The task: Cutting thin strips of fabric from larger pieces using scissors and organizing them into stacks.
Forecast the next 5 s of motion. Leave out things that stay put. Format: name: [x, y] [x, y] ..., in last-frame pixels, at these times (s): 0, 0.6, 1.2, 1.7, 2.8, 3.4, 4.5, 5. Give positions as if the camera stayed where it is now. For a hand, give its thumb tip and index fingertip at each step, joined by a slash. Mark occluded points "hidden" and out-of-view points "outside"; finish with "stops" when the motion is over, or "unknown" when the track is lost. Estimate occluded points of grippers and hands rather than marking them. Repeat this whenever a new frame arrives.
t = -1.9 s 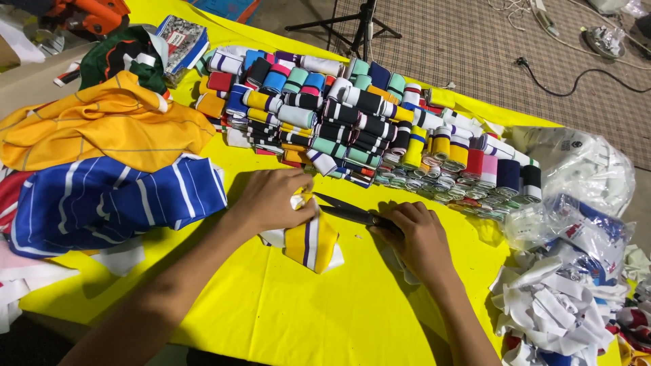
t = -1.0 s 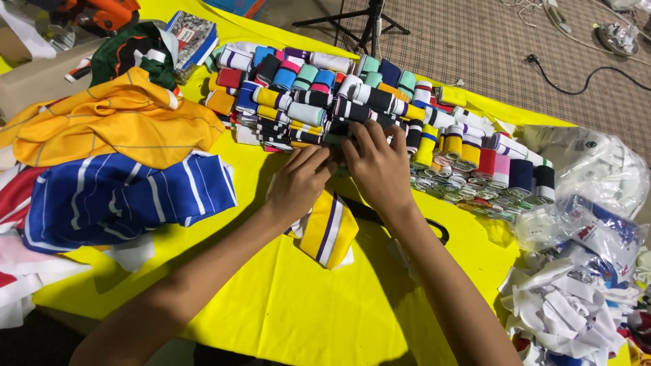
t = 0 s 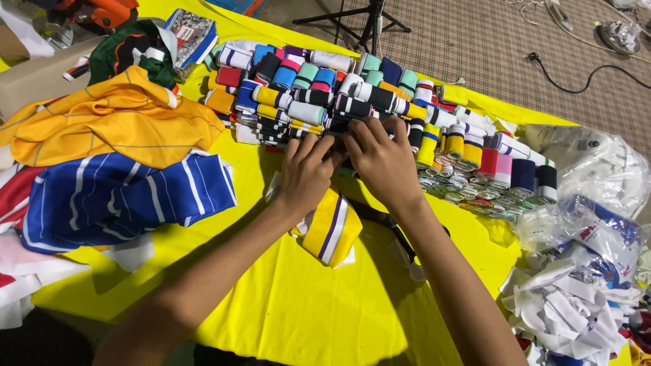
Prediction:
yellow fabric piece with purple and white stripes: [327, 228] [327, 228] [329, 229] [347, 223] [353, 213] [355, 238] [349, 237] [332, 236]
left hand: [335, 153]/[338, 156] [325, 158]/[332, 160] [342, 193]/[335, 186] [346, 219]/[351, 206] [347, 230]/[343, 197] [359, 233]/[373, 214] [358, 225]/[360, 199] [339, 197]/[338, 158]
right hand: [355, 134]/[348, 133] [346, 146]/[348, 143] [351, 197]/[363, 182] [365, 229]/[368, 207] [368, 225]/[357, 223] [381, 228]/[391, 258] [364, 206]/[359, 200] [374, 203]/[363, 210]

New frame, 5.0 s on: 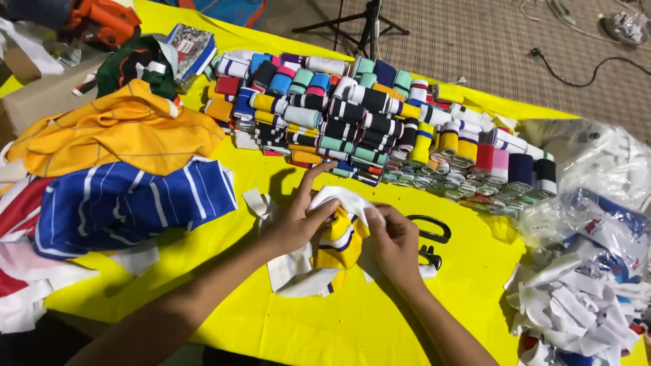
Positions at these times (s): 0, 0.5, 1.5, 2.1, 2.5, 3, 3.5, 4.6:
large black scissors: [423, 232] [423, 232] [423, 232] [397, 218] [394, 221] [417, 226] [406, 238] [398, 238]
yellow fabric piece with purple and white stripes: [328, 242] [341, 246] [336, 249] [316, 229] [316, 231] [312, 228] [316, 239] [319, 244]
left hand: [334, 203]/[332, 164] [348, 231]/[362, 192] [350, 236]/[359, 226] [326, 192]/[331, 169] [329, 206]/[338, 174] [318, 189]/[319, 154] [325, 203]/[331, 168] [336, 226]/[345, 190]
right hand: [369, 207]/[359, 215] [376, 212]/[372, 204] [373, 218]/[378, 193] [420, 246]/[421, 230] [423, 267]/[420, 231] [432, 273]/[435, 256] [444, 278]/[427, 262] [428, 277]/[420, 277]

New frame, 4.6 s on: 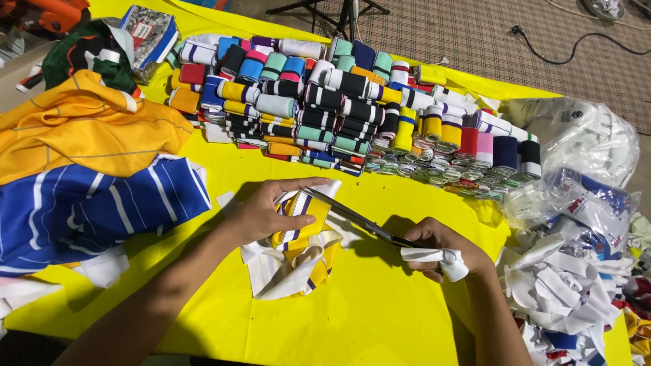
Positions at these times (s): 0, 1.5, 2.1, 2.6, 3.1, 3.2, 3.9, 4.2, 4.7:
right hand: [412, 264]/[404, 264] [407, 270]/[401, 269] [409, 275]/[396, 265] [403, 271]/[400, 271] stops

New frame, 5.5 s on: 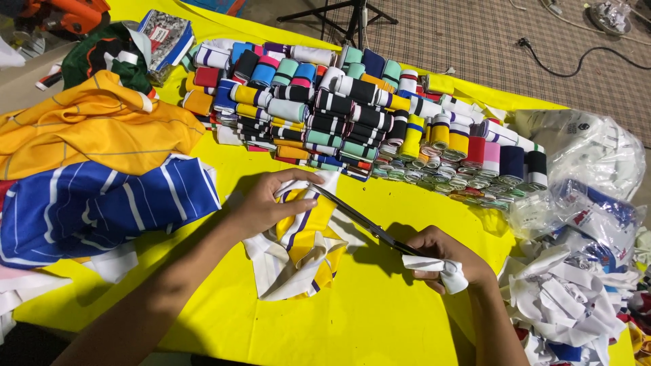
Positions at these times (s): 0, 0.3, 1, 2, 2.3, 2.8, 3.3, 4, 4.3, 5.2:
large black scissors: [378, 233] [375, 234] [370, 235] [367, 234] [368, 234] [367, 234] [365, 234] [362, 233] [360, 233] [354, 234]
left hand: [316, 200]/[321, 176] [317, 214]/[322, 181] [322, 213]/[326, 181] [320, 217]/[330, 186] [319, 218]/[331, 188] [320, 218]/[332, 187] [324, 220]/[330, 183] [329, 221]/[332, 182] [327, 220]/[331, 179] [309, 205]/[314, 164]
right hand: [413, 274]/[416, 277] [411, 275]/[405, 270] [404, 276]/[403, 275] [402, 275]/[398, 254] [405, 275]/[400, 253] [404, 276]/[399, 253] [395, 272]/[402, 278] [392, 272]/[400, 280] [388, 272]/[398, 280] [387, 278]/[387, 254]

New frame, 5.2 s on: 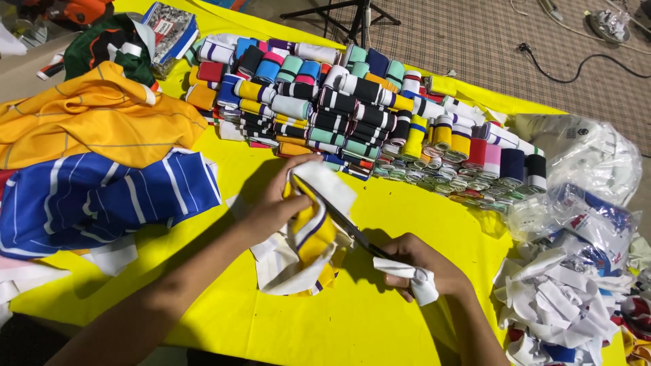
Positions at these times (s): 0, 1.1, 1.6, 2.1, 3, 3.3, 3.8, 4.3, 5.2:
large black scissors: [356, 234] [393, 191] [428, 185] [401, 198] [397, 198] [403, 193] [427, 190] [426, 189] [383, 221]
yellow fabric piece with purple and white stripes: [305, 232] [321, 238] [330, 189] [316, 196] [323, 193] [316, 194] [318, 198] [318, 197] [308, 184]
left hand: [313, 203]/[319, 164] [337, 296]/[320, 230] [273, 196]/[299, 169] [366, 224]/[365, 228] [353, 221]/[354, 214] [360, 251]/[358, 223] [372, 246]/[367, 223] [371, 241]/[370, 228] [317, 175]/[317, 160]
right hand: [387, 278]/[388, 255] [363, 237]/[372, 230] [388, 232]/[397, 225] [367, 247]/[373, 239] [366, 247]/[377, 244] [370, 248]/[379, 238] [377, 234]/[391, 229] [380, 233]/[392, 228] [394, 281]/[395, 283]

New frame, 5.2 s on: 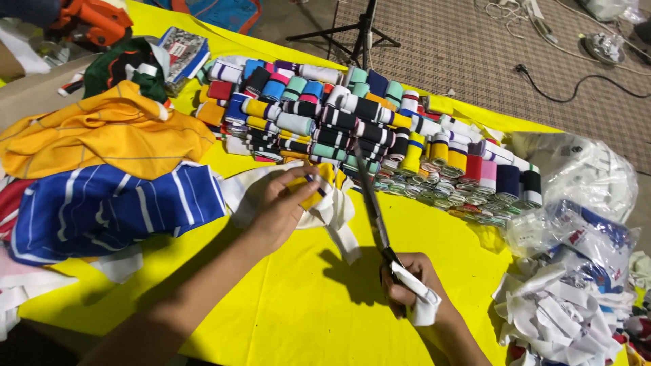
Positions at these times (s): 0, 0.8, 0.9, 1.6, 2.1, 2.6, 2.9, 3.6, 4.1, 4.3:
large black scissors: [380, 232] [371, 248] [372, 249] [365, 248] [357, 243] [355, 250] stops
left hand: [316, 186]/[316, 173] [317, 194]/[318, 169] [324, 198]/[323, 167] [329, 205]/[326, 168] [321, 193]/[322, 159] [323, 201]/[320, 162] [325, 207]/[319, 159] stops
right hand: [391, 291]/[392, 293] [410, 299]/[390, 298] [407, 299]/[390, 298] [393, 303]/[385, 300] [374, 298]/[374, 296] [381, 306]/[369, 302] [384, 306]/[368, 302] [376, 306]/[369, 301] [370, 304]/[369, 303] [372, 303]/[370, 302]

